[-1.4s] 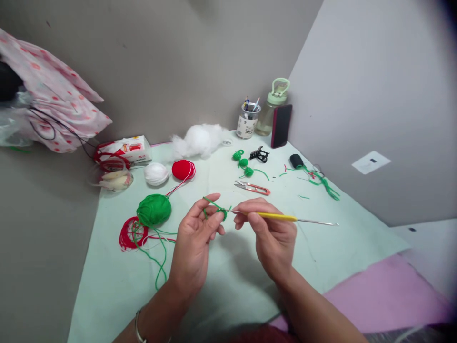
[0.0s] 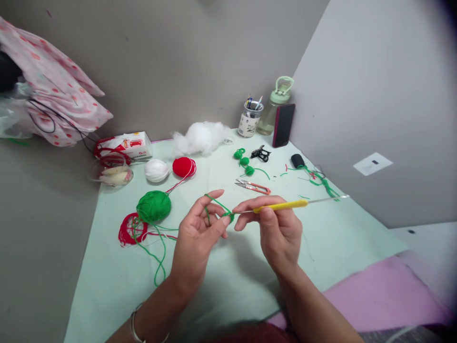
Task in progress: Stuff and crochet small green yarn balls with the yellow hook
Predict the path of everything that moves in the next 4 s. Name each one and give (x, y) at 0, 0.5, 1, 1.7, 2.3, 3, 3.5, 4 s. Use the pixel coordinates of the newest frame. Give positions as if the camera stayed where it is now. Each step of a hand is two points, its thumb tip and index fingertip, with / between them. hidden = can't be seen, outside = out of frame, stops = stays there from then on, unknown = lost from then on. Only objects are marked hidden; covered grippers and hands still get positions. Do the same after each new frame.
yellow-handled crochet hook: (283, 206) (245, 256) (273, 225) (270, 200) (275, 244) (255, 250) (271, 208) (281, 216)
left hand: (230, 213)/(222, 193) (234, 215)/(229, 197) (232, 212)/(225, 193) (230, 213)/(227, 197) (229, 214)/(222, 195) (232, 211)/(228, 194) (231, 214)/(230, 199) (226, 213)/(225, 198)
right hand: (263, 207)/(249, 208) (234, 228)/(228, 221) (240, 219)/(229, 215) (256, 201)/(245, 203) (242, 226)/(228, 215) (233, 223)/(224, 216) (248, 207)/(238, 206) (258, 214)/(244, 210)

